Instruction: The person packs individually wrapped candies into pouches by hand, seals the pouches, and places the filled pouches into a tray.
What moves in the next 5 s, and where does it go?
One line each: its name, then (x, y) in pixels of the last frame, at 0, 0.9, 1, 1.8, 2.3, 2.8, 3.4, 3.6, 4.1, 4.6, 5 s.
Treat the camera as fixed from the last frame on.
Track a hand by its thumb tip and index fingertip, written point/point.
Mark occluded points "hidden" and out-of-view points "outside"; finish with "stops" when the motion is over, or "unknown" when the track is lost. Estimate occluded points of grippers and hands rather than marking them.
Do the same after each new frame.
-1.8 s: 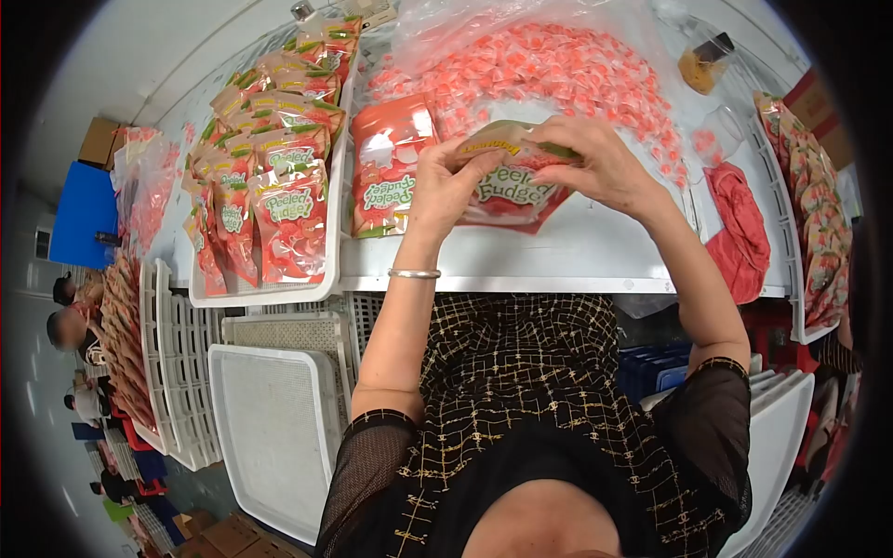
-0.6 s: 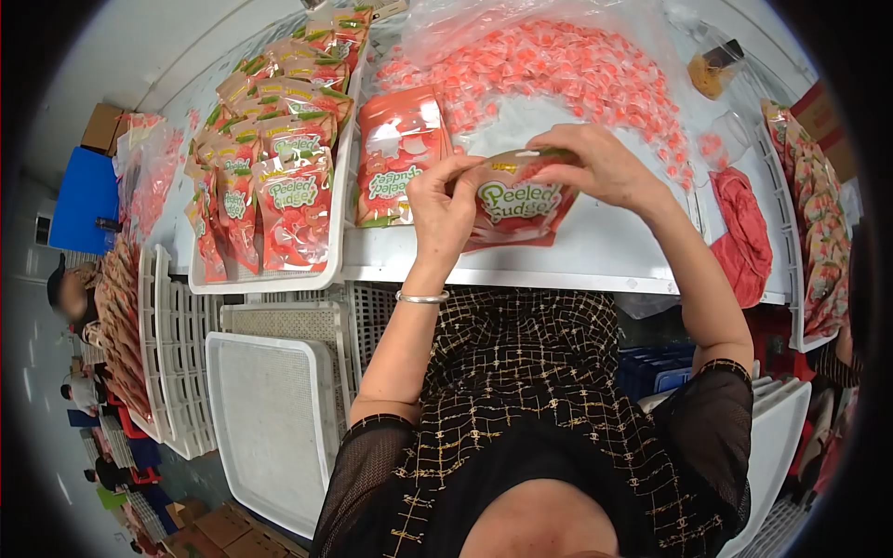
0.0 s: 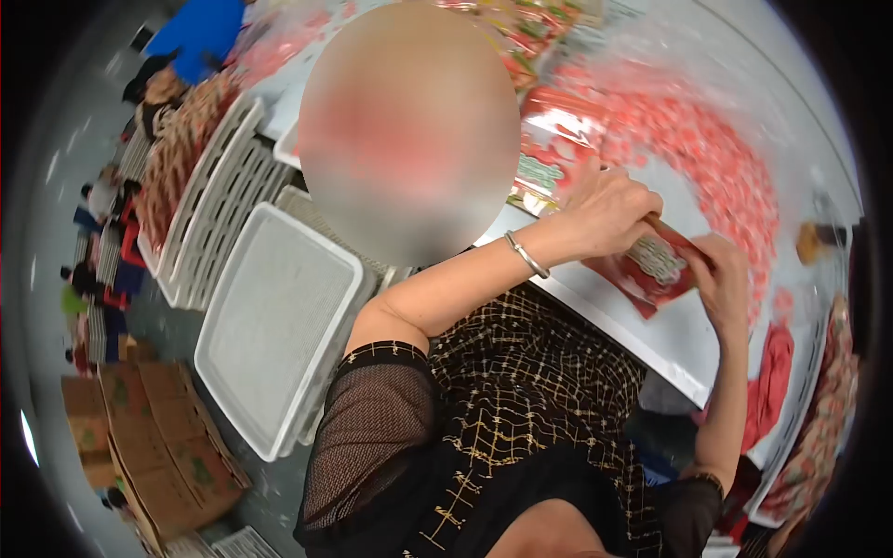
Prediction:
red Peeled Fudge pouch: (650, 264) (353, 120) (364, 116) (372, 122) stops
red Peeled Fudge pouch: (555, 151) (555, 151) (555, 151) (564, 146) (588, 140) (589, 147) (615, 195) (607, 193) (593, 200) (606, 212) (611, 215)
handful of wrapped pink candies: hidden hidden hidden hidden hidden hidden hidden (684, 244) (670, 267) stops
left hand: (642, 223)/(640, 228) (408, 144)/(333, 100) (415, 156)/(364, 113) (542, 197)/(555, 192) (597, 183)/(584, 179) (606, 158)/(596, 159) (622, 172)/(610, 177) (618, 169)/(606, 179) (602, 173)/(588, 184) (615, 188)/(604, 199) (624, 186)/(612, 198)
right hand: (688, 251)/(688, 247) (364, 98)/(368, 95) (369, 109)/(381, 83) (686, 221)/(705, 209) (637, 198)/(646, 170) (609, 196)/(609, 185) (671, 226)/(681, 216) (661, 245)/(670, 234) (721, 267)/(715, 258) (690, 219)/(688, 215) (650, 267)/(672, 236)

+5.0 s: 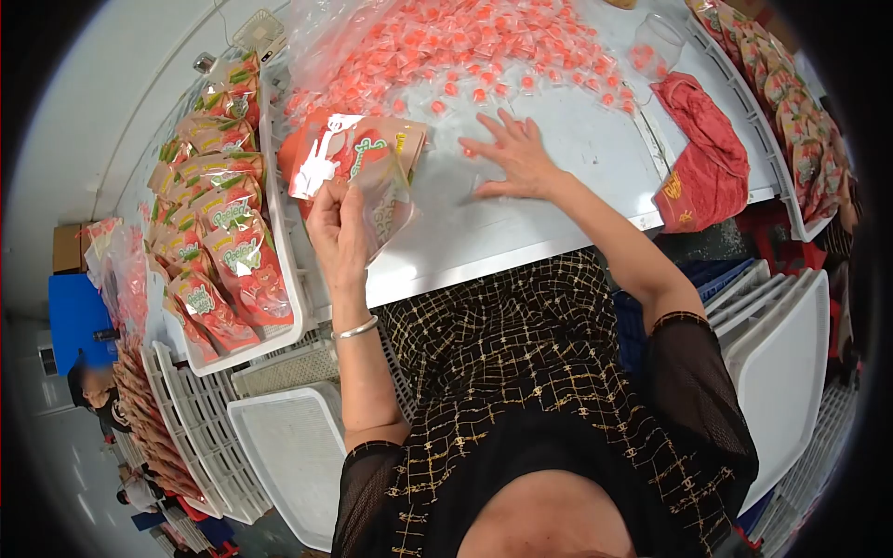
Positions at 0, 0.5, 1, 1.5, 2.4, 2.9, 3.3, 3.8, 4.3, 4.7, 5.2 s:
red Peeled Fudge pouch: (384, 204) (417, 154) (447, 119) (462, 129) (373, 97) (387, 187) (392, 208) (415, 216) (408, 202) (459, 145) (460, 115)
handful of wrapped pink candies: (505, 158) (507, 110) (447, 101) hidden hidden hidden hidden hidden hidden hidden hidden
handful of wrapped pink candies: hidden hidden hidden hidden hidden (487, 102) (509, 137) (509, 137) (504, 147) (506, 46) (460, 60)
left hand: (351, 186)/(354, 206) (380, 137)/(385, 152) (421, 97)/(425, 111) (429, 96)/(434, 111) (322, 69)/(328, 82) (322, 159)/(331, 181) (320, 182)/(331, 201) (351, 183)/(357, 203) (339, 170)/(348, 188) (417, 113)/(418, 125) (411, 73)/(416, 84)
right hand: (481, 181)/(469, 138) (486, 102)/(487, 102) (455, 113)/(446, 94) (460, 110)/(449, 98) (421, 116)/(401, 94) (470, 124)/(473, 98) (533, 91)/(525, 82) (467, 92)/(468, 93) (489, 159)/(480, 134) outside/(489, 13) (446, 66)/(438, 56)

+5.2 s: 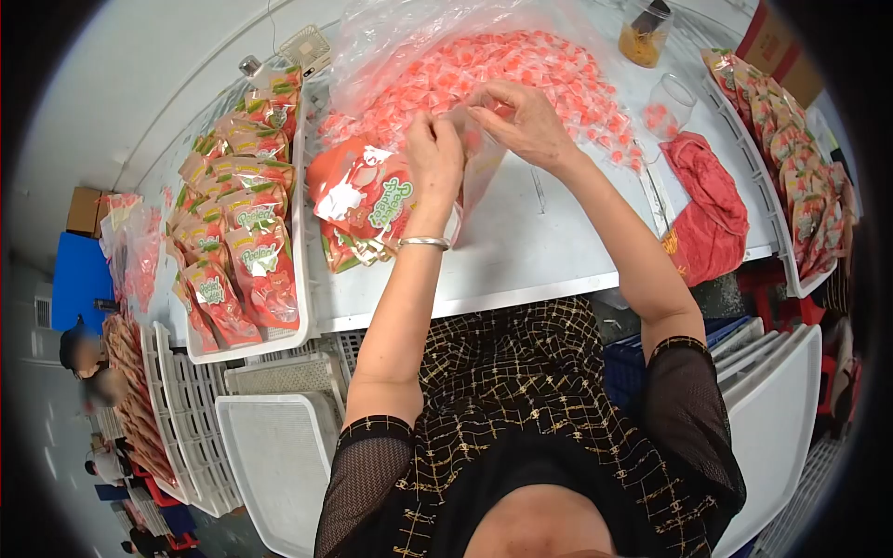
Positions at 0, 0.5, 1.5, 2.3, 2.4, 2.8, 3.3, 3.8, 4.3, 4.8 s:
red Peeled Fudge pouch: (479, 160) (453, 169) (375, 239) (398, 249) (399, 249) (391, 260) (399, 256) (410, 258) (411, 243) (483, 201)
handful of wrapped pink candies: hidden hidden (476, 153) (503, 165) (501, 160) (504, 171) (504, 171) (500, 185) (490, 187) (449, 137)
left hand: (440, 117)/(443, 127) (414, 115)/(423, 126) (328, 213)/(332, 229) (346, 220)/(347, 237) (347, 217)/(348, 234) (339, 233)/(342, 247) (352, 227)/(354, 241) (360, 226)/(361, 240) (360, 206)/(367, 220) (451, 140)/(460, 156)
right hand: (471, 117)/(465, 106) (429, 95)/(422, 81) (479, 165)/(483, 162) (504, 196)/(503, 147) (494, 175)/(499, 137) (521, 131)/(521, 122) (517, 153)/(517, 140) (486, 178)/(492, 151) (478, 194)/(477, 182) (448, 125)/(448, 105)

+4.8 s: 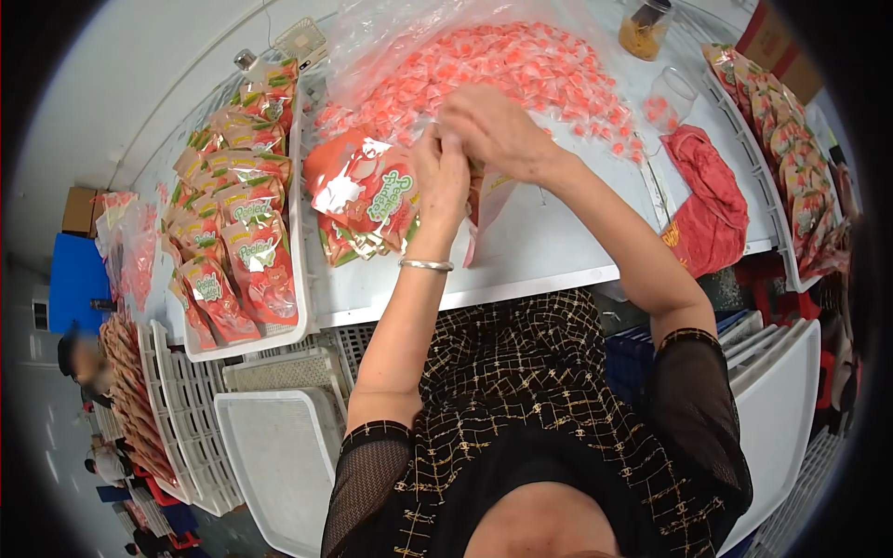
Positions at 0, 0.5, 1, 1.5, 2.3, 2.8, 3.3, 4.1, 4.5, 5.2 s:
red Peeled Fudge pouch: (486, 193) (488, 159) (466, 179) (479, 197) (439, 208) (433, 223) (442, 224) (456, 231) (449, 244) (214, 302)
left hand: (453, 130)/(462, 147) (447, 128)/(449, 145) (435, 127)/(439, 141) (456, 136)/(466, 163) (395, 169)/(416, 194) (382, 184)/(415, 199) (414, 200)/(414, 185) (412, 209)/(407, 196) (427, 219)/(421, 209) (183, 292)/(174, 275)
right hand: (451, 114)/(450, 95) (502, 29)/(490, 60) (473, 175)/(469, 165) (510, 225)/(508, 200) (466, 233)/(456, 212) (472, 195)/(469, 180) (459, 197)/(462, 187) (478, 196)/(484, 190) (461, 204)/(463, 196) (202, 242)/(199, 235)

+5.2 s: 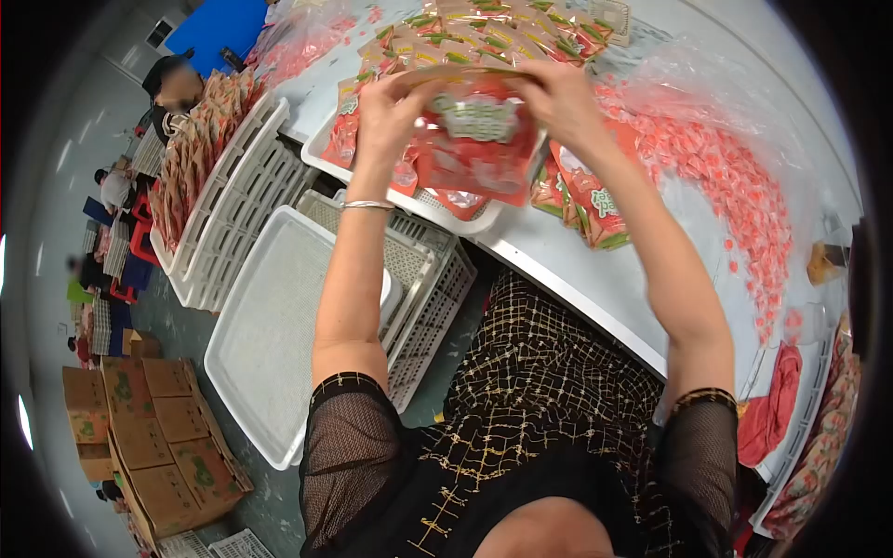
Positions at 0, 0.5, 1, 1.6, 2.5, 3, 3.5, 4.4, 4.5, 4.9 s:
red Peeled Fudge pouch: (474, 134) (462, 140) (448, 132) (458, 150) stops
red Peeled Fudge pouch: (600, 174) (600, 174) (600, 174) (613, 180) (618, 175) (611, 208) (608, 217) (599, 215) (595, 213) (606, 214)
handful of wrapped pink candies: hidden hidden hidden hidden hidden (709, 247) (688, 250) (662, 267) stops
left hand: (443, 93)/(439, 71) (487, 189)/(434, 120) (481, 163)/(423, 102) (619, 238)/(624, 225) (617, 182)/(609, 185) (619, 196)/(607, 207) (620, 201)/(604, 217) (613, 197)/(602, 217) (607, 198)/(597, 217) (623, 199)/(610, 216)
right hand: (515, 79)/(510, 72) (574, 186)/(578, 158) (720, 265)/(739, 252) (721, 266)/(741, 271) (645, 224)/(647, 220) (648, 254)/(647, 240) (659, 253)/(663, 236) (700, 271)/(701, 257) (710, 272)/(712, 257) (643, 258)/(658, 236)

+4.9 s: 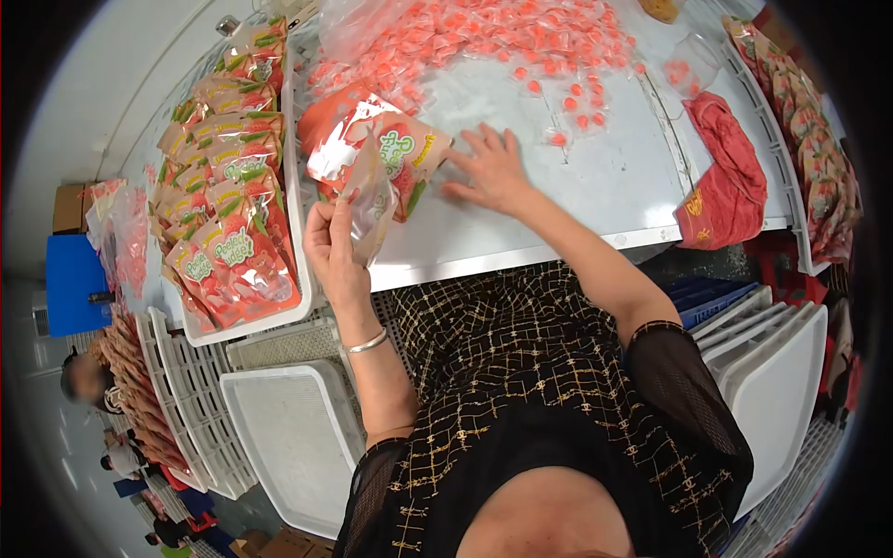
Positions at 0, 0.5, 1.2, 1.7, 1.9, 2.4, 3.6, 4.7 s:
red Peeled Fudge pouch: (370, 199) (372, 190) (425, 122) (493, 102) (420, 139) (437, 128) (487, 147) (490, 111)
handful of wrapped pink candies: (481, 167) (497, 175) (515, 104) (499, 56) hidden hidden hidden hidden
handful of wrapped pink candies: hidden hidden hidden hidden hidden hidden (553, 137) (574, 73)
left hand: (341, 199)/(346, 223) (338, 193)/(346, 216) (407, 116)/(401, 134) (470, 87)/(466, 104) (468, 80)/(465, 96) (473, 99)/(475, 107) (424, 120)/(417, 148) (457, 88)/(449, 114)
right hand: (454, 182)/(451, 149) (546, 136)/(534, 119) (496, 111)/(496, 99) (487, 87)/(475, 54) (462, 78)/(464, 55) (516, 155)/(489, 121) (543, 140)/(552, 113) (576, 31)/(561, 36)

